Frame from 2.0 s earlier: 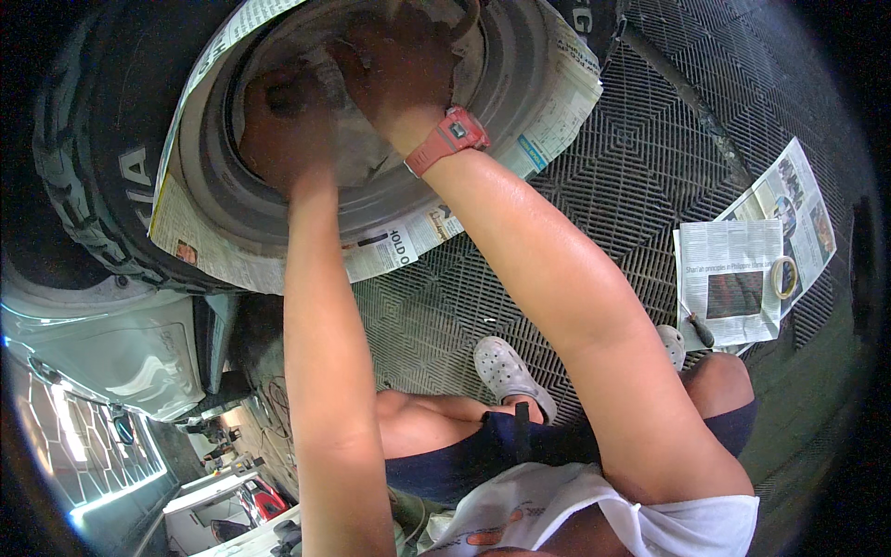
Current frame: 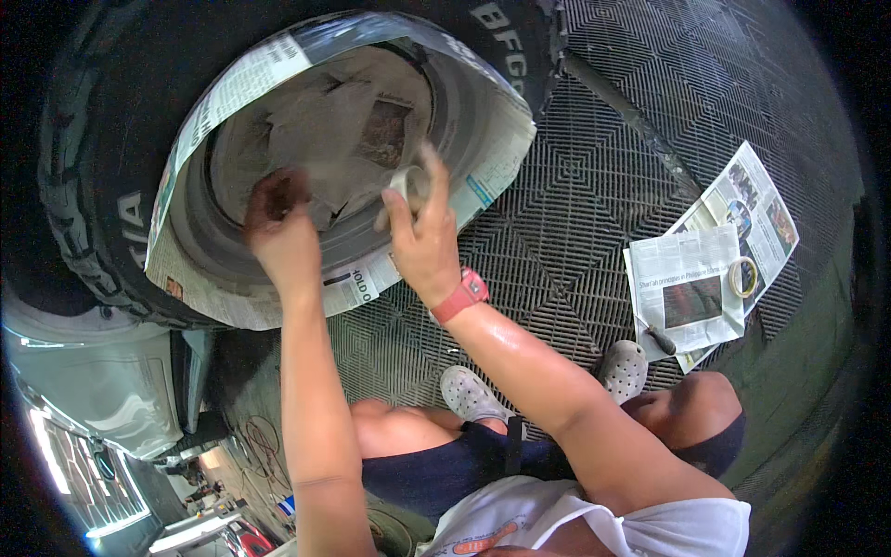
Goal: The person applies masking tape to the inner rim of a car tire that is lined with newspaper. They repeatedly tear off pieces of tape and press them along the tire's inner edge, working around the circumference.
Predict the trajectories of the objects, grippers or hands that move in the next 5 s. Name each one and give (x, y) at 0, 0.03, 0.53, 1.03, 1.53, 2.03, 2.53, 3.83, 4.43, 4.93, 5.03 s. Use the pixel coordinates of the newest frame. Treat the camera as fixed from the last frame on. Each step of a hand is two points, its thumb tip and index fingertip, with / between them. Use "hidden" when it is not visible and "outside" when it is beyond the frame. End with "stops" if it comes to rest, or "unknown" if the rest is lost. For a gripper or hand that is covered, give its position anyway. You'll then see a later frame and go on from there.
masking tape roll with plain core: (405, 192) (405, 190) (434, 116) (419, 110) (419, 109) (422, 110) (427, 110) (476, 143) (476, 149) (476, 155) (473, 157)
left hand: (300, 183)/(295, 179) (316, 175)/(309, 169) (395, 56)/(394, 56) (387, 45)/(388, 44) (383, 53)/(386, 48) (393, 58)/(405, 50) (402, 50)/(404, 53) (423, 61)/(431, 61) (386, 57)/(383, 60) (387, 57)/(411, 58) (391, 51)/(417, 54)
right hand: (380, 203)/(398, 176) (391, 189)/(415, 159) (442, 68)/(446, 57) (445, 60)/(435, 53) (437, 66)/(434, 53) (440, 62)/(433, 54) (448, 61)/(441, 51) (496, 101)/(494, 96) (496, 105)/(494, 104) (495, 113)/(491, 113) (490, 113)/(483, 113)

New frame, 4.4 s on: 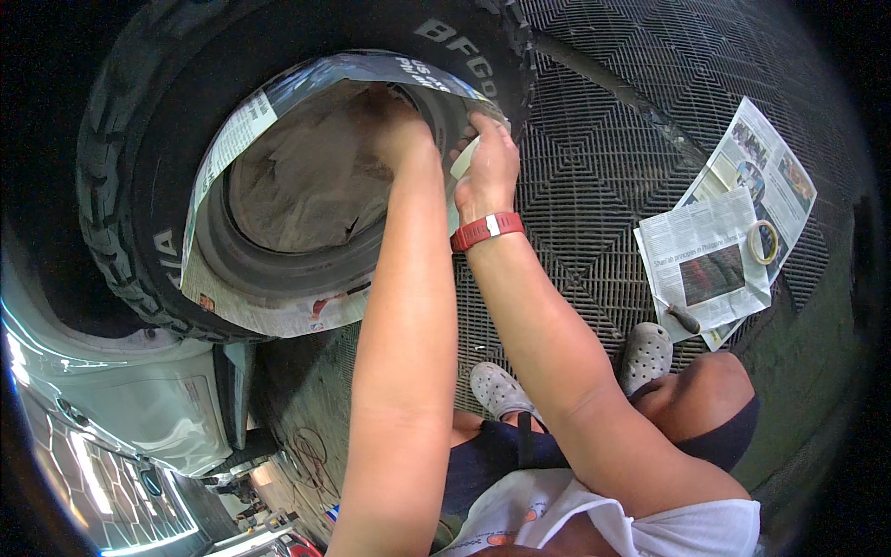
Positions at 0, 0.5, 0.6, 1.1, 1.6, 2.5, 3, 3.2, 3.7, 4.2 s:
masking tape roll with plain core: (465, 157) (469, 162) (466, 165) (424, 140) (418, 181) (441, 150) hidden hidden hidden (449, 186)
left hand: (372, 87)/(373, 89) (374, 86)/(397, 83) (376, 81)/(400, 79) (403, 125)/(402, 129) (393, 127)/(386, 130) (378, 79)/(376, 87) (383, 88)/(389, 86) (380, 98)/(382, 91) (397, 83)/(381, 84) (400, 84)/(411, 85)
right hand: (476, 113)/(475, 113) (479, 121)/(475, 122) (474, 122)/(468, 123) (423, 154)/(445, 119) (408, 153)/(416, 157) (440, 128)/(440, 129) (409, 77)/(407, 73) (405, 78)/(403, 73) (428, 117)/(418, 118) (446, 144)/(435, 145)

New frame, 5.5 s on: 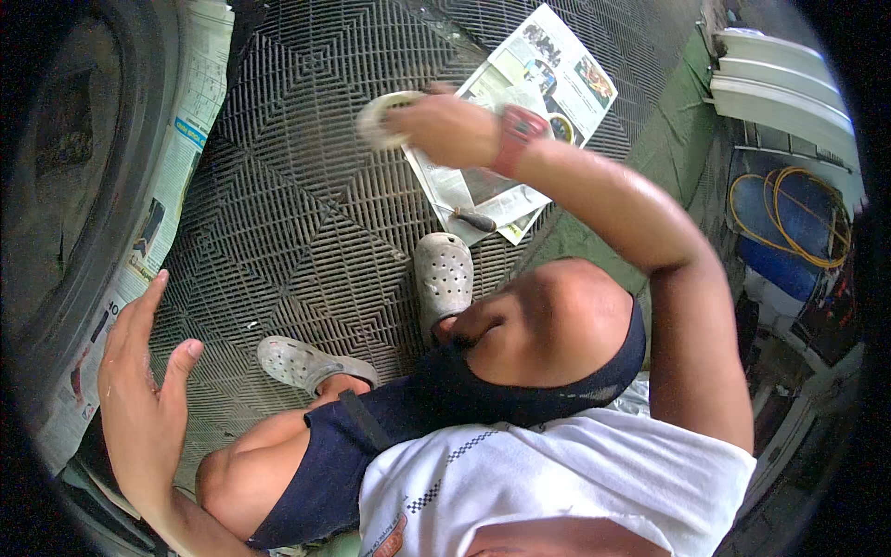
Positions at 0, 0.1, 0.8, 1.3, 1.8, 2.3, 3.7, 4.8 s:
masking tape roll with plain core: (390, 120) (470, 99) (493, 120) stops
masking tape roll with yellow label: (560, 130) (560, 130) (557, 74) (30, 299) (61, 340) (54, 326) (33, 351) (20, 312)
left hand: (182, 353)/(158, 280) (190, 349)/(167, 273) (202, 277)/(174, 226) (42, 278)/(32, 263) (84, 290)/(64, 273) (41, 307)/(24, 318) (25, 326)/(36, 272) (52, 289)/(38, 277)
right hand: (417, 145)/(396, 140) (481, 120)/(469, 113) (544, 75)/(543, 63) (76, 260)/(71, 247) (101, 304)/(87, 279) (97, 277)/(88, 254) (86, 320)/(68, 282) (65, 293)/(65, 258)

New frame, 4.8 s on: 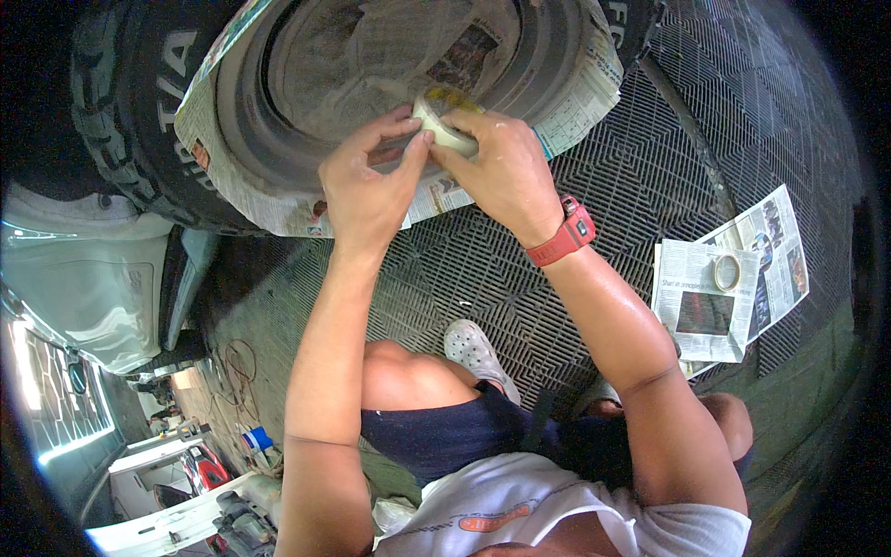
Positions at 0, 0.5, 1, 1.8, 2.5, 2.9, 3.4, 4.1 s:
masking tape roll with yellow label: (448, 120) (411, 158) (438, 165) hidden hidden hidden hidden hidden
left hand: (429, 136)/(415, 118) (385, 134)/(378, 136) (358, 130)/(350, 129) (296, 91)/(290, 91) (273, 71)/(262, 66) (274, 75)/(260, 70) (280, 77)/(262, 74) (294, 87)/(261, 85)
right hand: (436, 149)/(446, 133) (415, 174)/(409, 130) (436, 169)/(424, 141) (352, 26)/(365, 16) (278, 29)/(281, 6) (272, 31)/(288, 7) (276, 21)/(296, 3) (273, 24)/(282, 6)

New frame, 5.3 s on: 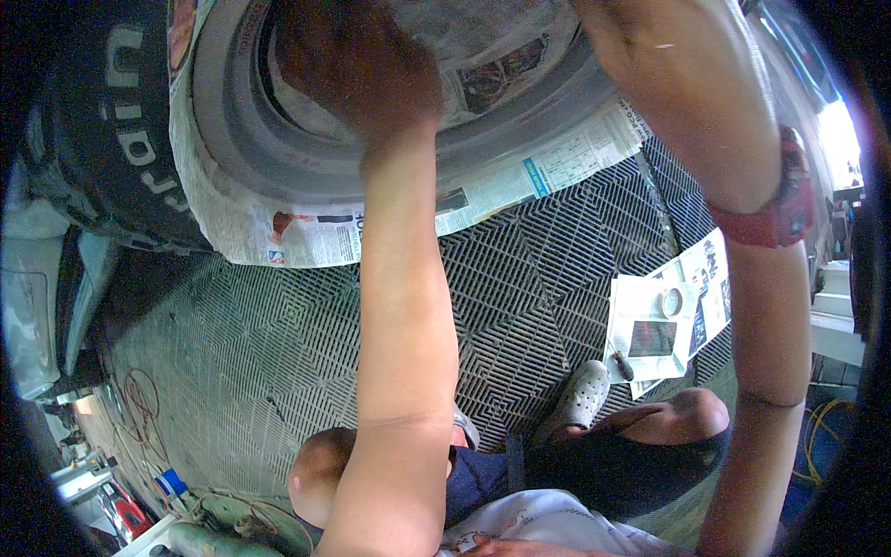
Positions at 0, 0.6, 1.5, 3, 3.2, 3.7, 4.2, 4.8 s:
left hand: (380, 3)/outside outside (372, 9)/outside outside outside outside outside outside
right hand: outside outside outside outside outside outside outside (588, 20)/outside

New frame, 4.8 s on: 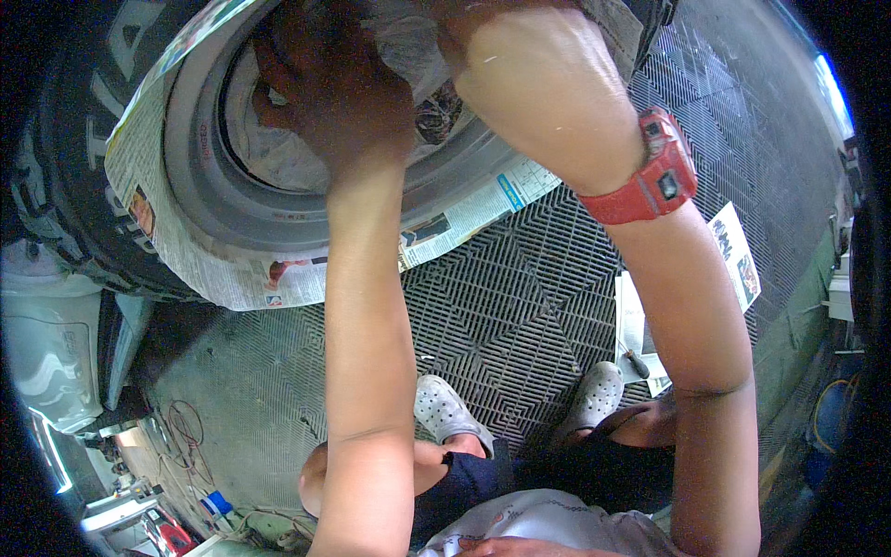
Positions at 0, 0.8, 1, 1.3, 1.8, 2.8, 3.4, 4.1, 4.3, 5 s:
left hand: (373, 40)/outside (356, 50)/(323, 3) (351, 56)/(323, 12) (365, 46)/(333, 6) (357, 49)/(325, 10) (402, 27)/outside (395, 24)/outside (382, 44)/outside (377, 40)/outside (416, 30)/outside
right hand: (464, 46)/(439, 4) (466, 47)/(447, 14) (454, 31)/(448, 7) (447, 15)/outside (435, 4)/outside outside (445, 76)/(450, 77) (469, 24)/(464, 12) (468, 13)/(464, 5) (459, 3)/outside

